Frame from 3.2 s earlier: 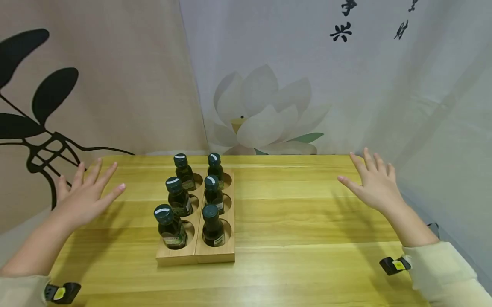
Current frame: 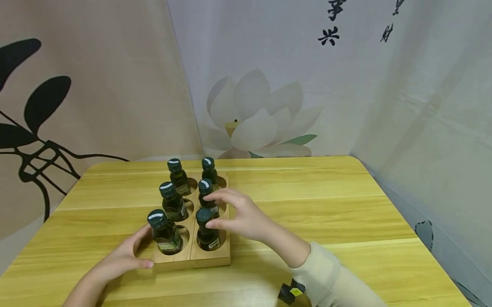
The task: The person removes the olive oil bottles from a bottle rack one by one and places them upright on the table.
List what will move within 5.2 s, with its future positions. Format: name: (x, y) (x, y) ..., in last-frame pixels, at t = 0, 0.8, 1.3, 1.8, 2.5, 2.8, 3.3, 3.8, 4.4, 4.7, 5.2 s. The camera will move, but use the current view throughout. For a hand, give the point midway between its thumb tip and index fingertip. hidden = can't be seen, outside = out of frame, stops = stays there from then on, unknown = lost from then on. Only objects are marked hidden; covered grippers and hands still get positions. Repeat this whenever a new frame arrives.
small round dark olive oil bottle: (207, 231) (206, 232) (208, 231) (209, 222) (227, 195) (234, 179) (240, 164) (240, 162) (242, 169) (241, 175) (239, 180)
right hand: (201, 212) (196, 217) (198, 215) (203, 204) (224, 175) (231, 159) (239, 143) (239, 140) (241, 151) (240, 156) (240, 160)

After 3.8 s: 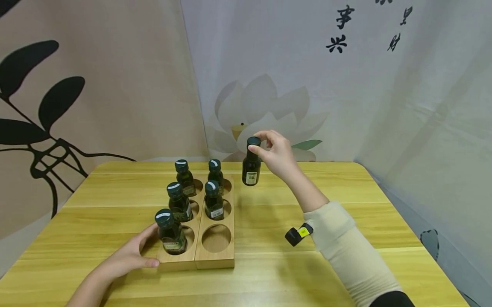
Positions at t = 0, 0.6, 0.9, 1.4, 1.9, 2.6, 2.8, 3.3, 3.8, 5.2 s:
small round dark olive oil bottle: (251, 163) (253, 171) (252, 176) (251, 180) stops
square green olive oil bottle: (214, 201) (214, 201) (214, 201) (214, 201) (214, 201) (214, 201) (214, 201) (214, 201) (213, 201) (227, 184)
right hand: (247, 143) (247, 154) (246, 158) (245, 163) (245, 157) (219, 173) (213, 180) (206, 187) (205, 186) (221, 165)

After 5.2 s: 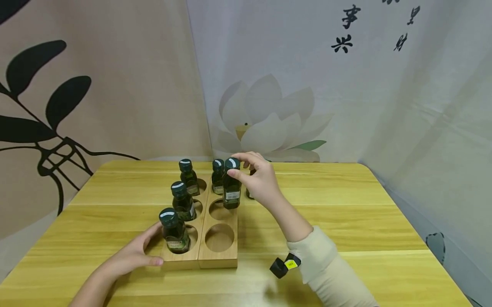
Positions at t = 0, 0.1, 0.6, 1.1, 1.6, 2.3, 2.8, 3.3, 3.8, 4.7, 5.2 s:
square green olive oil bottle: (232, 184) (235, 182) (258, 176) (275, 167) (280, 163) (278, 173) (276, 179) stops
right hand: (225, 165) (229, 164) (253, 154) (271, 146) (276, 143) (274, 156) (271, 162) (273, 158) (259, 149) (217, 161) (211, 162)

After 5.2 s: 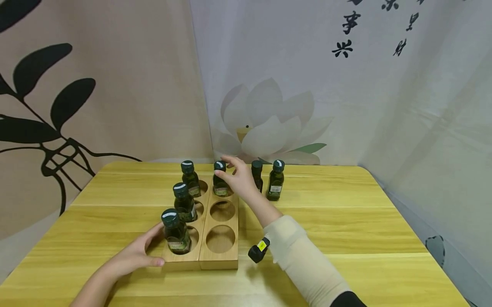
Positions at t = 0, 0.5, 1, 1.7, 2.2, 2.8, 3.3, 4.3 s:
square green olive oil bottle: (221, 179) (221, 179) (222, 177) (227, 164) (239, 152) (266, 139) (290, 138) (308, 157)
right hand: (213, 164) (212, 165) (214, 162) (219, 145) (232, 129) (263, 114) (291, 112) (308, 136)

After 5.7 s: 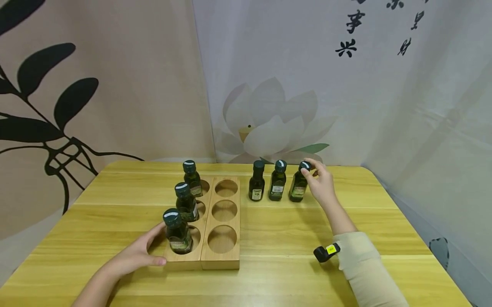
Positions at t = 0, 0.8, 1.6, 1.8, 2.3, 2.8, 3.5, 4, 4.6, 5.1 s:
square green olive oil bottle: (178, 232) (178, 232) (178, 232) (178, 232) (178, 232) (178, 232) (177, 233) (176, 229) (199, 213) (240, 197)
right hand: (298, 164) (286, 158) (231, 180) (215, 189) (184, 207) (168, 215) (163, 217) (162, 209) (189, 192) (234, 176)

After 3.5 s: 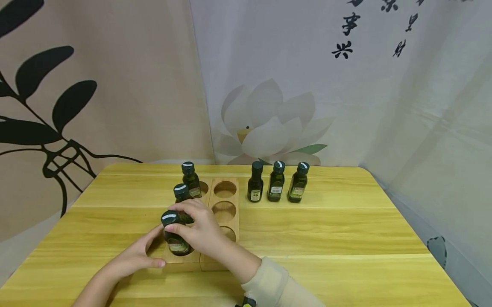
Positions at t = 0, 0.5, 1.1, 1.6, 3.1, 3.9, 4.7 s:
square green olive oil bottle: (176, 235) (175, 230) (198, 214) (238, 197) (320, 184) (327, 171) (319, 181)
right hand: (162, 218) (161, 210) (188, 192) (232, 176) (321, 163) (327, 151) (318, 164)

